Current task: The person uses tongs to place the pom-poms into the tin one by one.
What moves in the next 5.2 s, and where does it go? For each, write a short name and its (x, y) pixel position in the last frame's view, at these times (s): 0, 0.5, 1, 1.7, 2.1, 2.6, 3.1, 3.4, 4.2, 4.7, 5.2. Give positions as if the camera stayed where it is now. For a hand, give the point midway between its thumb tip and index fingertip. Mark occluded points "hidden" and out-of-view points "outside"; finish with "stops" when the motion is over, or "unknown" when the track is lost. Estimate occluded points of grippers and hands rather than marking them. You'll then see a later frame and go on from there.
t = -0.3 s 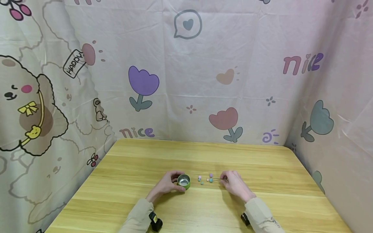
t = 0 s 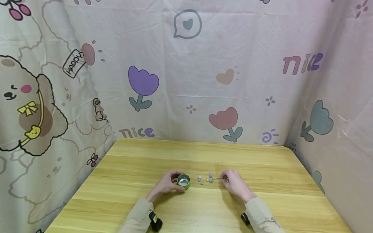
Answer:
small metal tongs: (219, 179) (217, 177) (211, 175) (200, 175) (196, 175) (194, 176) (194, 177) (194, 177) (201, 175) (209, 173) (219, 170)
large teal pom-pom: (210, 180) (208, 177) (202, 175) (192, 176) (187, 177) (185, 178) (187, 180) stops
right hand: (218, 183) (215, 181) (207, 178) (197, 179) (193, 179) (191, 180) (191, 181) (192, 180) (198, 180) (206, 178) (216, 174)

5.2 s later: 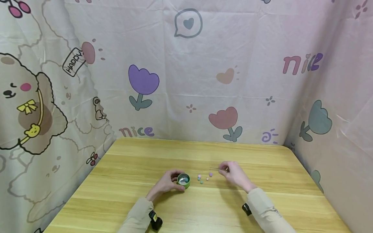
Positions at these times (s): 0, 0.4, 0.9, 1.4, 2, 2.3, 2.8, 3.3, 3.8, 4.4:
small metal tongs: (219, 170) (221, 171) (220, 172) (219, 173) (218, 173) (218, 173) (217, 173) (217, 173) (217, 172) (211, 173)
purple pom-pom: (210, 174) (210, 174) (210, 174) (210, 174) (210, 174) (210, 174) (210, 174) (210, 174) (209, 173) (203, 174)
right hand: (216, 173) (219, 175) (218, 175) (217, 176) (217, 177) (216, 177) (216, 177) (216, 177) (215, 176) (208, 178)

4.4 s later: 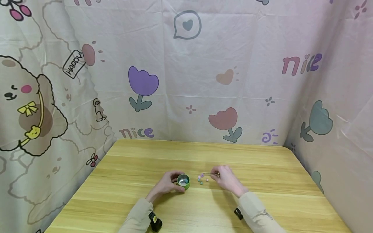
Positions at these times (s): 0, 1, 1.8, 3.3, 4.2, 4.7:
small metal tongs: (210, 174) (195, 176) (194, 177) (207, 176) (215, 177) (215, 177)
purple pom-pom: (202, 175) (187, 177) stops
right hand: (208, 179) (192, 181) (191, 181) (204, 180) (212, 181) (213, 182)

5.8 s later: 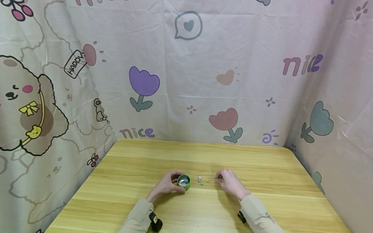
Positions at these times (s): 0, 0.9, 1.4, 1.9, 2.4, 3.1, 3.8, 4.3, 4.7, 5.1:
small metal tongs: (216, 179) (215, 179) (215, 179) (214, 178) (213, 178) (207, 177) (200, 177) (196, 177) stops
small pale pink pom-pom: (208, 181) (208, 181) (208, 180) (207, 180) (206, 178) (199, 177) (192, 178) (188, 178) (187, 179) hidden
right hand: (213, 184) (213, 184) (213, 185) (213, 183) (211, 182) (205, 182) (197, 182) (194, 181) stops

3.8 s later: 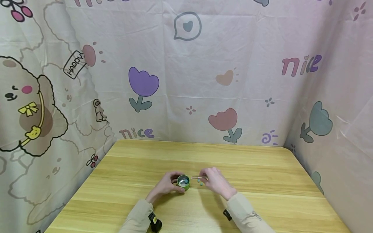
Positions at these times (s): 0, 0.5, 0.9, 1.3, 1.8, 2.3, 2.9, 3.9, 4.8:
small metal tongs: (199, 177) (196, 177) (195, 177) (195, 178) (196, 177) (199, 176) (205, 176) (210, 179) (209, 180)
right hand: (197, 182) (194, 181) (193, 182) (193, 182) (194, 182) (196, 181) (202, 181) (208, 184) (207, 185)

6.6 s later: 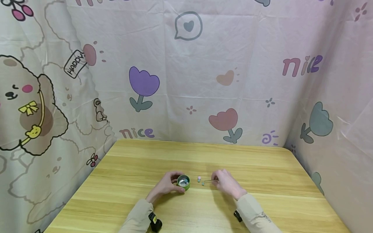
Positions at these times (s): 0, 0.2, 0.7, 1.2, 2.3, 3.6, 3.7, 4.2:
small metal tongs: (211, 181) (211, 181) (209, 181) (209, 181) (207, 178) (196, 178) stops
small green pom-pom: (203, 184) (203, 184) (201, 183) (201, 183) (199, 179) (187, 180) (188, 180) hidden
right hand: (209, 185) (209, 186) (208, 185) (207, 186) (205, 182) (194, 182) stops

